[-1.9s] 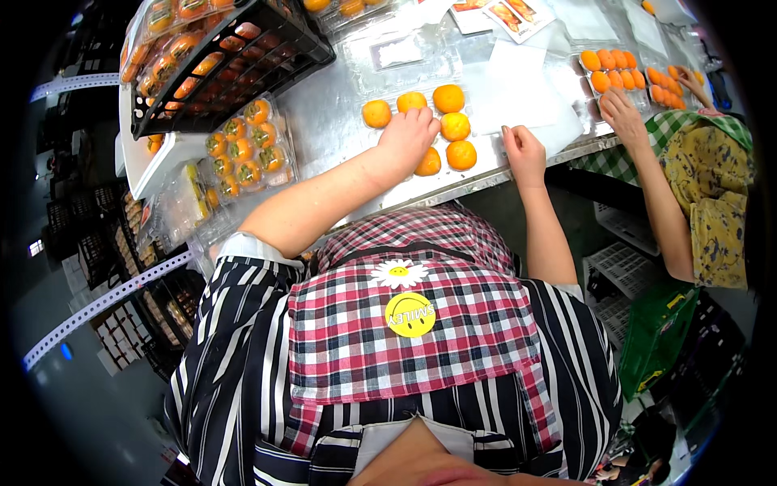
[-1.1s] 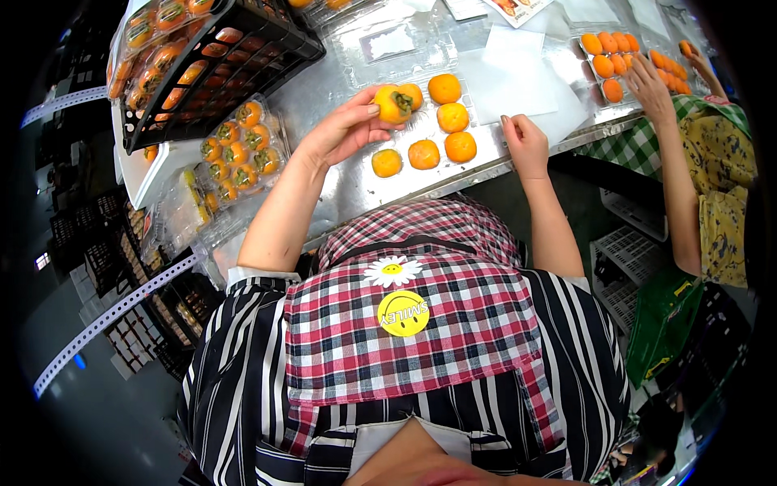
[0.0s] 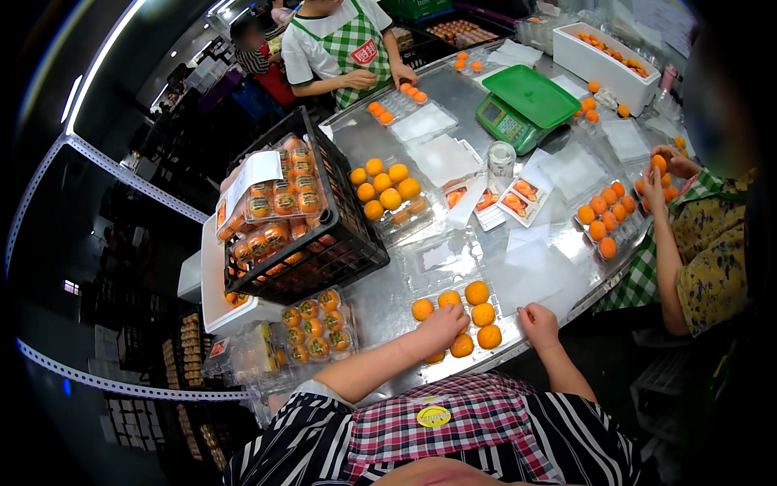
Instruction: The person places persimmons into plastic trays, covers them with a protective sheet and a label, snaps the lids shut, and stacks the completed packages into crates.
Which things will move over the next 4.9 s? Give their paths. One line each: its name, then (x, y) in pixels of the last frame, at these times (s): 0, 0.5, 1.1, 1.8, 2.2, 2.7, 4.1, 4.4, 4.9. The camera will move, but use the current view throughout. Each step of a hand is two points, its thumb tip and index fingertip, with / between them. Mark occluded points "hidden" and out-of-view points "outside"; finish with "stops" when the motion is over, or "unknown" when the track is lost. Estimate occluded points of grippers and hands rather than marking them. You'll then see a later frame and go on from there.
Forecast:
left hand: (455, 331)/(467, 320) (451, 338)/(466, 320) (402, 357)/(398, 348) (412, 356)/(420, 360) (392, 338)/(390, 318) (400, 329)/(391, 313) (405, 325)/(396, 311) (405, 325)/(397, 311) (401, 328)/(403, 311)
right hand: (522, 310)/(529, 316) (520, 313)/(527, 318) (515, 321)/(522, 327) (523, 321)/(521, 323) (526, 308)/(521, 309) (503, 281)/(501, 286) (449, 186)/(425, 162) (509, 257)/(522, 271) (519, 262)/(527, 279)

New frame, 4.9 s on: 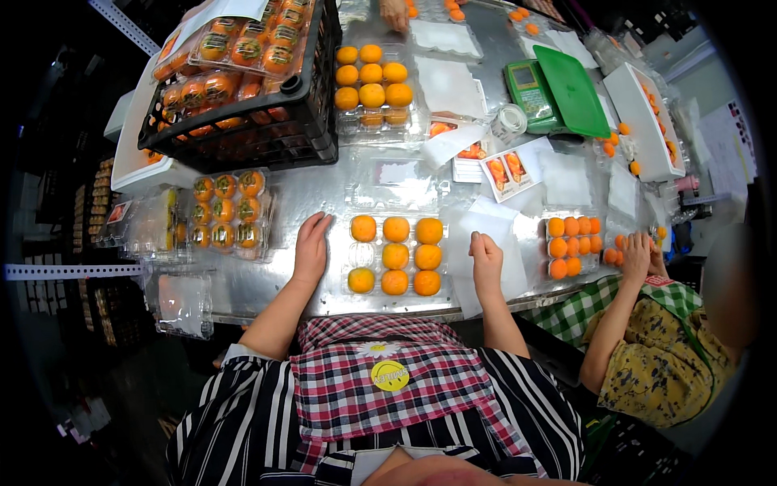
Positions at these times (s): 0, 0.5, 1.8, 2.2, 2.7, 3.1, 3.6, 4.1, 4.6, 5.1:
yellow-orange persimmon: (371, 95) (371, 95) (384, 74) (375, 83) (370, 97) hidden hidden hidden hidden hidden
left hand: (321, 237)/(329, 219) (329, 240)/(327, 219) (328, 241)/(328, 221) (328, 242)/(329, 222) (328, 241)/(328, 221) (327, 239)/(327, 222) (373, 257)/(377, 230) (386, 264)/(401, 241) (346, 231)/(349, 207) (362, 236)/(364, 210)
right hand: (476, 231)/(474, 250) (401, 147)/(401, 125) (402, 70)/(388, 75) (380, 93)/(384, 75) (376, 108)/(374, 85) (438, 166)/(441, 153) (464, 287)/(463, 280) (457, 277)/(453, 270) (459, 274)/(455, 269) (461, 282)/(457, 276)

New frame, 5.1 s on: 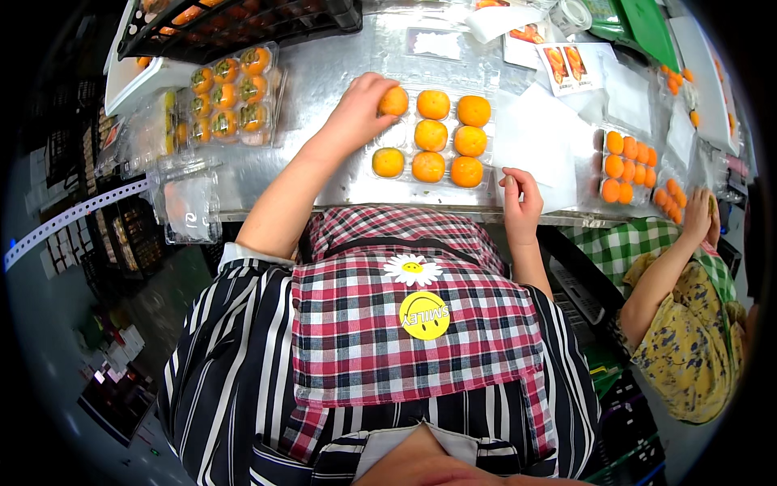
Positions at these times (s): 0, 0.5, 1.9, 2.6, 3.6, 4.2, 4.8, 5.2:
orange persimmon: (392, 101) (355, 92) (383, 100) (394, 104) hidden (390, 103) stops
orange persimmon: (433, 104) (433, 104) (433, 104) (433, 104) (433, 105) (407, 85) (375, 81) (375, 84)
left hand: (394, 113)/(396, 83) (334, 87)/(371, 95) (370, 89)/(388, 85) (384, 117)/(408, 91) (426, 117)/(438, 90) (393, 96)/(398, 64) (352, 80)/(390, 81) (347, 74)/(388, 66)
right hand: (509, 179)/(505, 172) (501, 172)/(497, 166) (507, 186)/(504, 179) (501, 191)/(499, 184) stops

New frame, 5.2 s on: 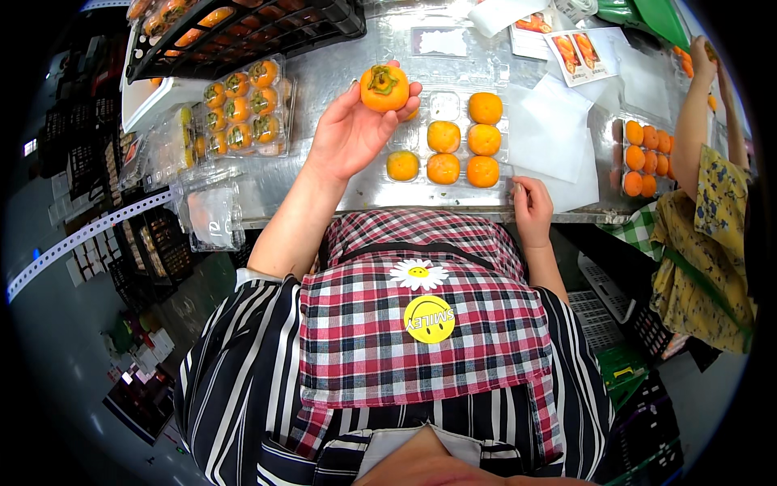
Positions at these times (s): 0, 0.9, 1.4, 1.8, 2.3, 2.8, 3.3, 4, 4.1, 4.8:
yellow-orange persimmon: hidden hidden hidden outside outside outside outside outside outside (440, 81)
orange persimmon: (384, 89) (388, 94) (378, 91) (353, 78) (320, 71) (316, 63) (320, 61) stops
left hand: (355, 80)/(396, 69) (369, 100)/(389, 72) (384, 114)/(370, 71) (363, 100)/(343, 68) (332, 82)/(308, 63) (327, 75)/(303, 60) (331, 76)/(311, 60) (333, 75)/(312, 58) stops
right hand: (520, 188)/(517, 181) (517, 185)/(515, 179) (517, 184)/(515, 177) (516, 185)/(513, 180) (524, 166)/(517, 159) outside outside outside outside (454, 108)/(461, 67)

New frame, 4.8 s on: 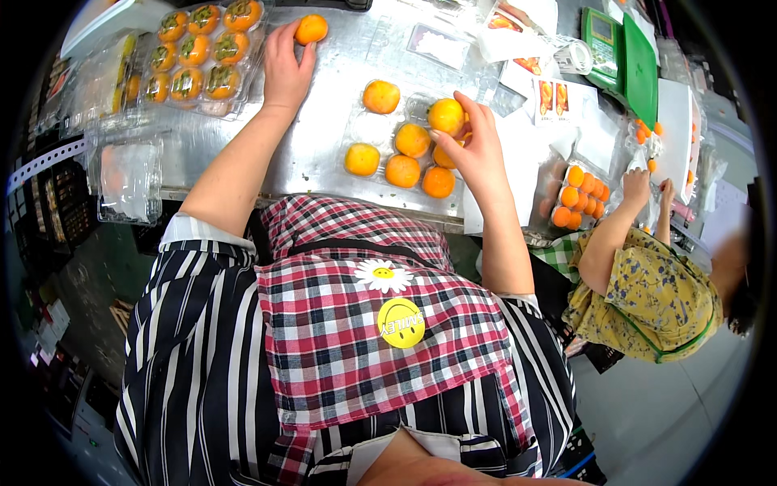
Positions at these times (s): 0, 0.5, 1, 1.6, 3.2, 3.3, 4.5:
yellow-orange persimmon: (446, 115) (422, 107) (408, 105) (418, 134) stops
orange persimmon: (311, 29) (312, 31) (307, 37) (308, 38) (293, 61) stops
orange persimmon: outside outside outside outside outside (464, 4) (459, 58)
left hand: (312, 45)/(300, 22) (314, 47)/(301, 24) (313, 50)/(301, 28) (310, 49)/(297, 27) (294, 81)/(278, 56) (294, 81)/(278, 56) (295, 73)/(280, 49)
right hand: (436, 137)/(456, 98) (419, 122)/(431, 92) (412, 118)/(420, 96) (422, 97)/(435, 79) (432, 23)/outside (435, 30)/outside (437, 79)/(466, 49)

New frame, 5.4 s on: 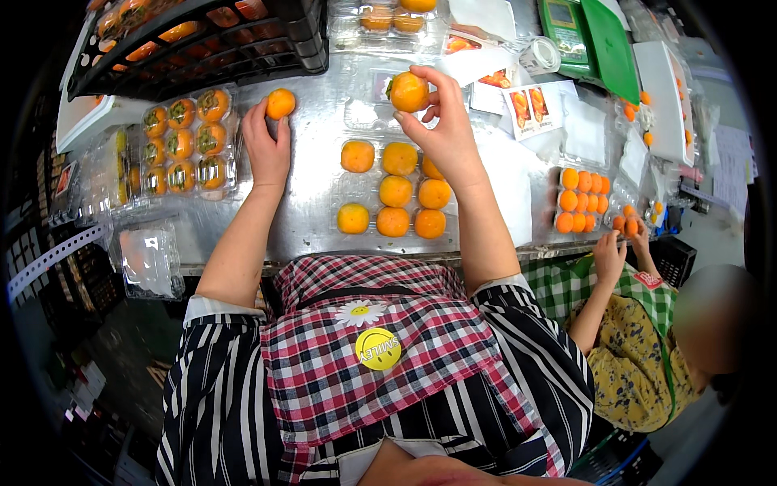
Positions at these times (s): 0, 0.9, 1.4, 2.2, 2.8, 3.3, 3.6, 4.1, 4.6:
orange persimmon: (408, 91) outside outside stops
orange persimmon: (418, 2) (418, 2) (418, 2) outside outside outside outside outside outside
right hand: (401, 120)/(414, 74) outside (351, 6)/outside (417, 6)/outside (430, 20)/outside (432, 2)/outside outside outside outside

